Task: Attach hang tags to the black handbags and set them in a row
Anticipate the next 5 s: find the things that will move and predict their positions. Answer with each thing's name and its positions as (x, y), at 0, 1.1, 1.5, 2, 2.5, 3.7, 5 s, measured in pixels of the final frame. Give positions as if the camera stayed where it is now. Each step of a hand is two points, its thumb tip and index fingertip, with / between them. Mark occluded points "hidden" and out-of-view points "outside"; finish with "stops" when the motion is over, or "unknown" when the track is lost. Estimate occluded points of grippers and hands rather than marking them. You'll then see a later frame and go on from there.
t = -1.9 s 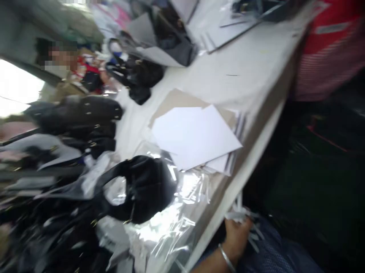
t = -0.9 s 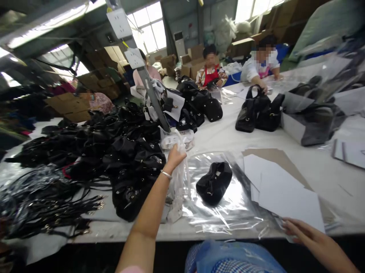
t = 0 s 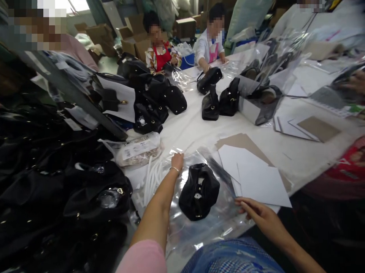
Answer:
black handbag: (199, 192) (199, 192) (205, 191) (206, 192) (206, 187) (216, 192) (211, 195)
single white foam strip: hidden (193, 202) (207, 185) (206, 196) (206, 189) (219, 183) (219, 181)
left hand: (181, 158)/(183, 154) (187, 216)/(187, 213) (204, 188)/(202, 187) (210, 196)/(210, 191) (209, 197)/(212, 191) (225, 187)/(224, 183) (221, 205)/(221, 194)
right hand: (241, 204)/(235, 200) (224, 195)/(219, 182) (225, 192)/(222, 178) (225, 192)/(220, 185) (215, 184)/(213, 176) (228, 195)/(228, 201) (230, 206)/(219, 200)

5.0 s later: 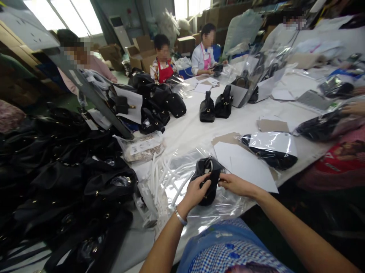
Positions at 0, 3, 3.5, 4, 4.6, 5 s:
black handbag: (205, 180) hidden (241, 119) stops
black handbag: hidden (174, 86) (202, 148) (204, 169) (207, 195) (215, 193)
right hand: (218, 184)/(211, 181) (183, 83)/(181, 85) (220, 152)/(215, 152) (229, 190)/(232, 194) (227, 193)/(227, 191) (226, 200)/(231, 204)

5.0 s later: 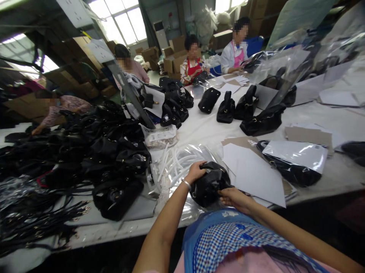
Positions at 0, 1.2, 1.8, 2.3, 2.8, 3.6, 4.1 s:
white hang tag with string: hidden (163, 189) (167, 193) (179, 190) (183, 188) (186, 188) (187, 187)
left hand: (205, 170)/(206, 162) (170, 193)/(171, 191) (167, 189)/(169, 189) (180, 189)/(183, 188) (189, 188)/(190, 186) stops
right hand: (216, 191)/(220, 195) (205, 209)/(206, 209) (169, 201)/(168, 186) (192, 195)/(193, 197) (193, 189)/(193, 190) (193, 189)/(195, 193) (192, 186)/(194, 189)

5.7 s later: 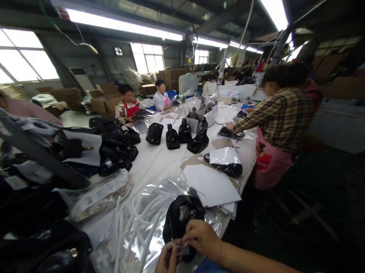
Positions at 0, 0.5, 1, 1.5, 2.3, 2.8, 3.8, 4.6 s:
white hang tag with string: (180, 246) (179, 245) (176, 251) (175, 250) (174, 252) (174, 252) (175, 252) (196, 224)
left hand: (177, 244)/(177, 244) (178, 246)/(172, 238) (177, 247)/(172, 238) (177, 247)/(172, 239) (175, 246)/(171, 241) (175, 246)/(171, 240) (179, 253)/(168, 239) (190, 233)/(193, 236)
right hand: (183, 244)/(182, 243) (184, 240)/(183, 238) (183, 243)/(183, 241) (181, 246)/(181, 245) (179, 246)/(180, 244) (179, 247)/(180, 246) (184, 241)/(184, 240) (203, 226)/(201, 221)

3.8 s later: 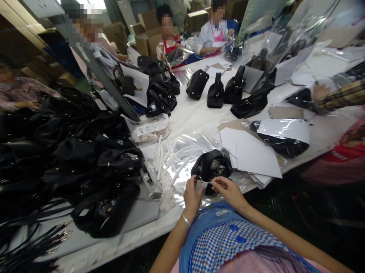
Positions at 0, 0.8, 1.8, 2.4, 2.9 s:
white hang tag with string: (201, 185) (226, 177) (222, 167) (223, 173) (217, 173)
left hand: (204, 187)/(196, 176) (219, 180)/(219, 183) (217, 167)/(212, 167) (222, 173)/(215, 173) (214, 172)/(212, 170)
right hand: (213, 182)/(212, 182) (234, 180)/(231, 177) (230, 167)/(224, 160) (213, 194)/(208, 178) (232, 189)/(219, 179)

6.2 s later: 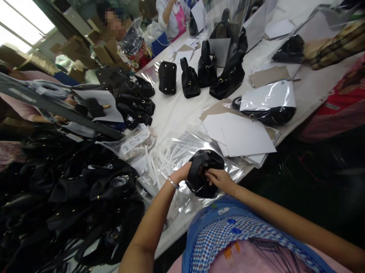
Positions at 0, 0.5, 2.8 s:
left hand: (200, 167)/(201, 167) (190, 169)/(191, 164) (197, 171)/(193, 165)

